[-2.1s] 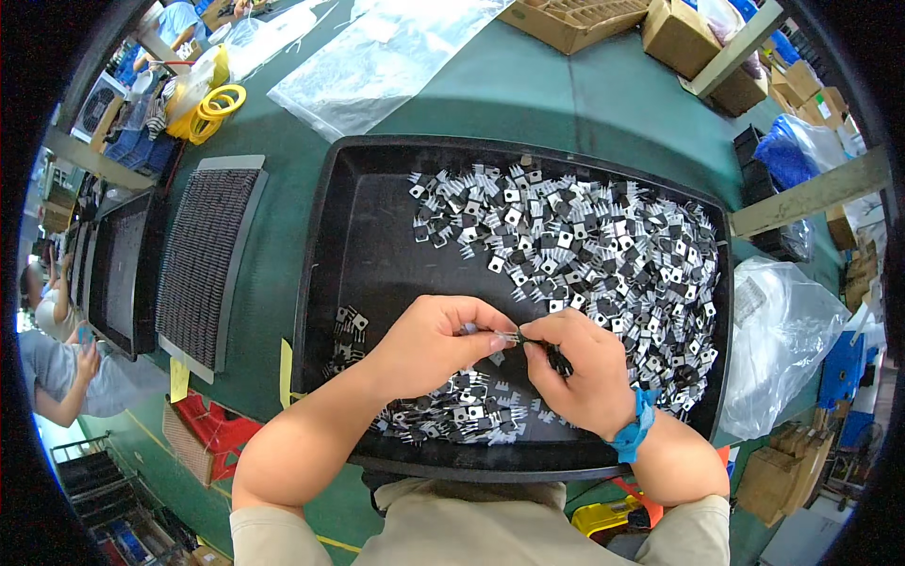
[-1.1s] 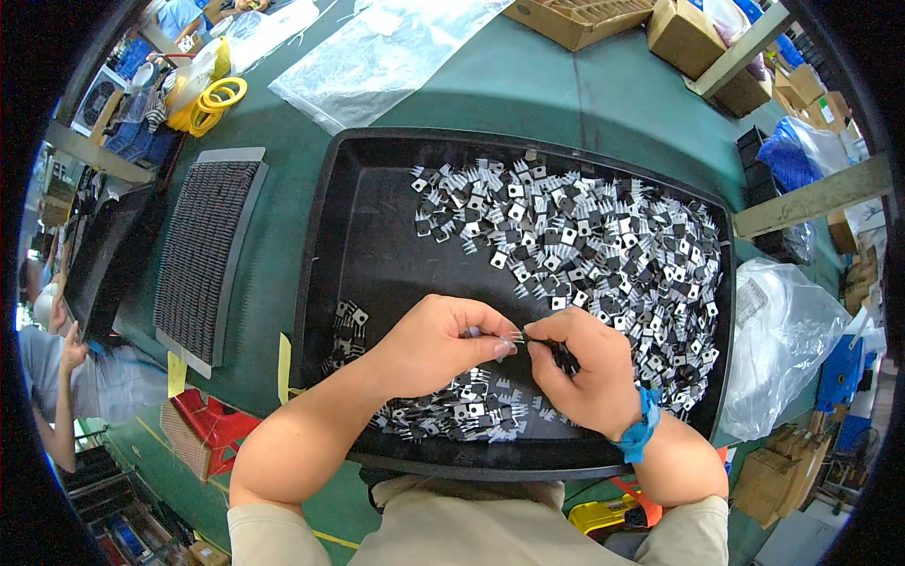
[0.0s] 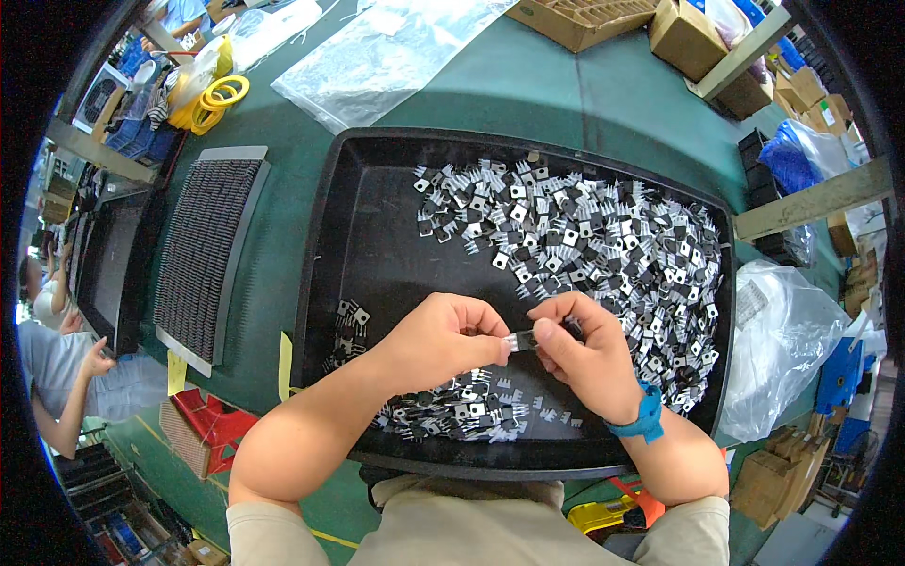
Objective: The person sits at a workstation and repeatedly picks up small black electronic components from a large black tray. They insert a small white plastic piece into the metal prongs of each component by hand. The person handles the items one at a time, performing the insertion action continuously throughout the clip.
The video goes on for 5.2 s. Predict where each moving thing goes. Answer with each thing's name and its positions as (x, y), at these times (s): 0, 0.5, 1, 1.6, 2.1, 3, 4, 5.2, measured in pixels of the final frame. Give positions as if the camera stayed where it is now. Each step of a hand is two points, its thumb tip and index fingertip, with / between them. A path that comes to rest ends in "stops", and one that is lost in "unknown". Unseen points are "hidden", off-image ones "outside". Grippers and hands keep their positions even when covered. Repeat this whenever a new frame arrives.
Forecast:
black three-pronged component: hidden hidden (505, 399) (517, 357) (544, 329) (538, 335) (529, 340) hidden
small white plastic piece: hidden hidden hidden (491, 308) (507, 324) (508, 330) (512, 342) hidden
left hand: (508, 353)/(506, 351) (475, 295)/(489, 271) (481, 286)/(500, 276) (498, 314)/(521, 301) (502, 325)/(510, 330) (506, 332)/(515, 341) (508, 345)/(507, 350) (348, 199)/(349, 180)
right hand: (531, 340)/(535, 328) (508, 397)/(498, 389) (503, 408)/(513, 399) (521, 368)/(515, 357) (551, 338)/(550, 331) (544, 341)/(547, 341) (531, 347)/(531, 351) (415, 212)/(408, 177)

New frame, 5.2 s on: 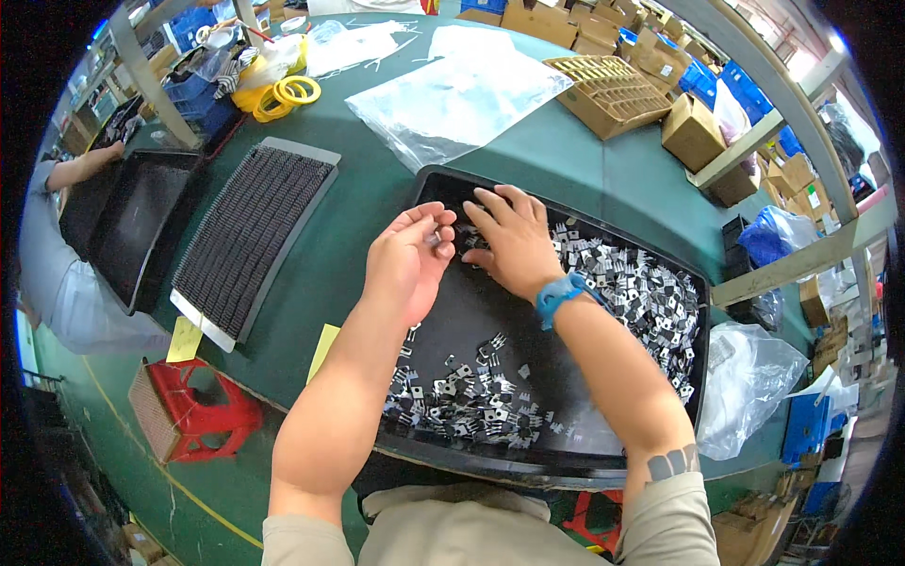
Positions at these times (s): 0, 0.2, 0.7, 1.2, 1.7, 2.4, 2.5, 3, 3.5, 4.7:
black three-pronged component: hidden hidden hidden (574, 349) (561, 358) (552, 367) (552, 370) (555, 363) hidden hidden
small white plastic piece: hidden hidden hidden (539, 351) (542, 359) (536, 369) (538, 373) (543, 364) hidden hidden
left hand: (435, 220)/(438, 206) (459, 234)/(463, 215) (516, 303)/(529, 298) (535, 355)/(547, 329) (537, 366)/(553, 341) (533, 371)/(548, 350) (535, 372)/(547, 354) (540, 369)/(537, 372) (529, 317)/(539, 307) (540, 336)/(543, 351)
right hand: (477, 246)/(480, 217) (494, 344)/(483, 327) (545, 380)/(526, 358) (571, 358)/(578, 342) (566, 368)/(566, 349) (556, 377)/(552, 360) (558, 376)/(555, 359) (555, 375)/(552, 359) (522, 413)/(519, 400) (566, 361)/(578, 343)

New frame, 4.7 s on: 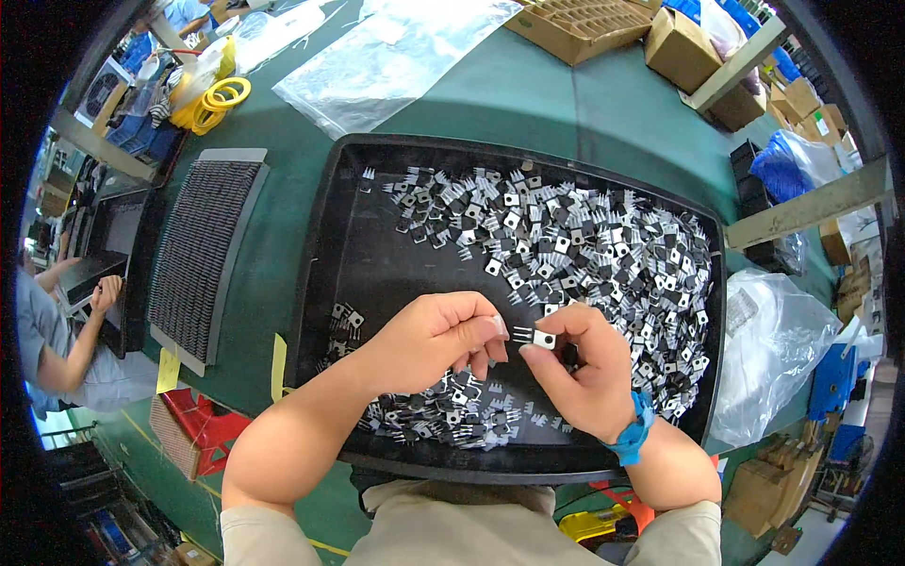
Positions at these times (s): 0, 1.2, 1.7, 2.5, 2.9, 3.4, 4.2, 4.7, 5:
black three-pronged component: (539, 338) (523, 351) (531, 348) (522, 342) hidden hidden hidden hidden hidden
small white plastic piece: (499, 325) (503, 345) (505, 344) (507, 342) hidden hidden hidden hidden hidden
black three-pronged component: hidden hidden hidden hidden hidden hidden (519, 362) (536, 338) (527, 343)
left hand: (492, 322)/(502, 339) (501, 345)/(504, 364) (516, 348)/(511, 353) (500, 344)/(501, 350) (490, 319)/(494, 320) (483, 301)/(495, 286) (495, 335)/(506, 335) (498, 328)/(503, 334) (498, 337)/(504, 341)
right hand: (529, 351)/(541, 328) (513, 367)/(523, 349) (523, 360)/(534, 342) (522, 357)/(523, 334) (515, 360)/(513, 349) (510, 428)/(501, 413) (534, 368)/(510, 322) (541, 355)/(541, 329) (533, 357)/(531, 334)

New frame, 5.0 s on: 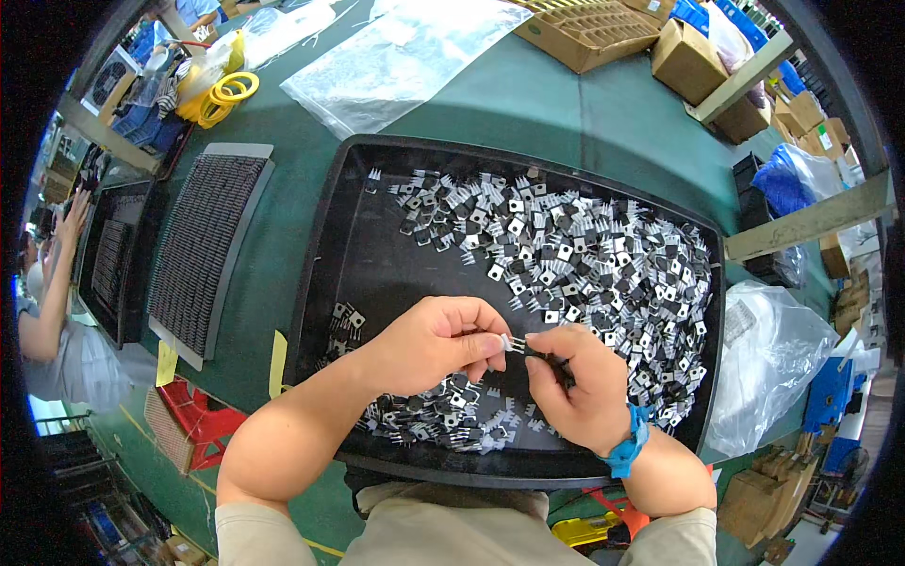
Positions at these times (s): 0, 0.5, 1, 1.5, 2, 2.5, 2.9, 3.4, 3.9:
black three-pronged component: hidden hidden hidden hidden hidden (505, 393) (524, 344) (515, 352) (529, 342)
small white plastic piece: hidden hidden hidden hidden (492, 317) (491, 327) (497, 339) (499, 347) hidden
left hand: (500, 342)/(506, 346) (502, 352)/(501, 355) (484, 327)/(494, 314) (480, 306)/(491, 294) (487, 311)/(496, 307) (491, 331)/(506, 305) (497, 342)/(513, 312) (500, 352)/(517, 311) (512, 341)/(506, 344)
right hand: (534, 363)/(533, 340) (527, 362)/(526, 341) (516, 354)/(521, 349) (494, 397)/(483, 386) (506, 399)/(496, 389) (513, 405)/(504, 383) (529, 360)/(530, 337) (521, 365)/(519, 349) (529, 349)/(531, 341)

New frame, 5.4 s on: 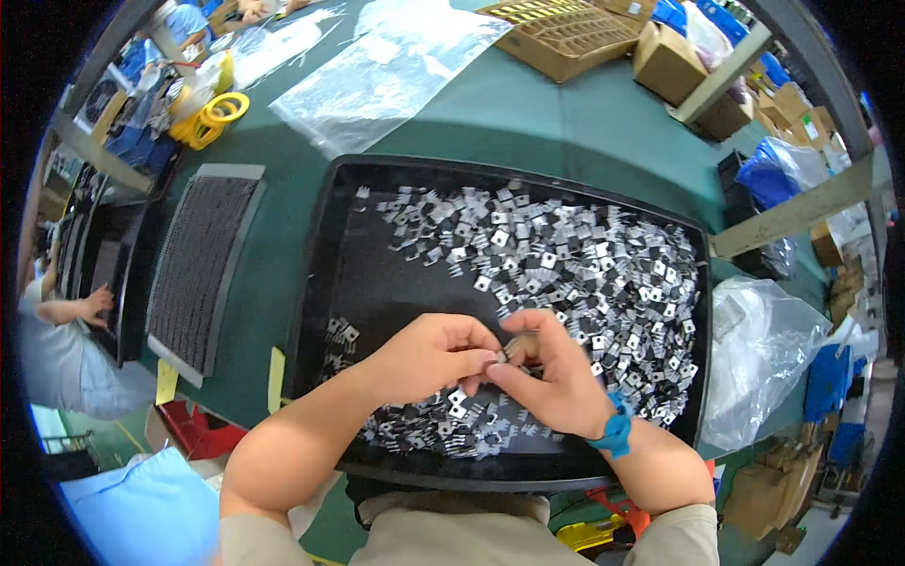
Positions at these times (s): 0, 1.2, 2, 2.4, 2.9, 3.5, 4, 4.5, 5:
left hand: (490, 357)/(495, 358) (491, 333)/(504, 326) (489, 347)/(495, 354) (491, 349)/(496, 356) (494, 351)/(496, 361) (491, 355)/(486, 360) (416, 254)/(422, 256) (409, 253)/(418, 244) (482, 366)/(485, 350)
right hand: (497, 368)/(507, 341) (526, 375)/(502, 340) (528, 363)/(520, 344) (527, 365)/(518, 346) (524, 353)/(516, 339) (512, 358)/(503, 346) (498, 260)/(491, 235) (492, 425)/(473, 376) (509, 433)/(503, 415)

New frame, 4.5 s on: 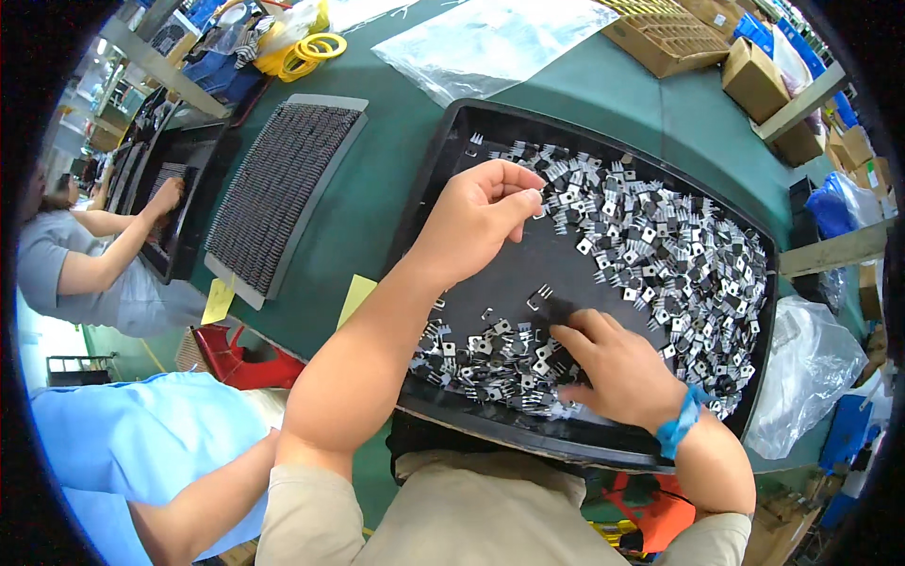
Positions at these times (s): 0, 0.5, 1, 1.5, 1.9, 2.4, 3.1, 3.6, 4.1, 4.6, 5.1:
black three-pronged component: hidden hidden hidden hidden hidden hidden hidden (601, 327) (610, 340) (606, 333) (589, 347)
left hand: (534, 195)/(540, 189) (584, 318)/(587, 305) (524, 396)/(548, 360) (527, 371)/(534, 359) (526, 399)/(536, 376) (575, 340)/(569, 368) (574, 333)/(589, 341) (583, 334)/(595, 331) (576, 334)/(588, 320) (576, 346)/(591, 316) (576, 352)/(592, 323)
right hand: (572, 386)/(566, 331) (581, 399)/(581, 378) (565, 406)/(557, 397) (568, 410)/(560, 402) (566, 405)/(565, 398) (583, 373)/(589, 357) (591, 361)/(599, 338) (608, 333)/(610, 329) (614, 348)/(611, 329) (613, 349)/(613, 329) (599, 356)/(596, 341)

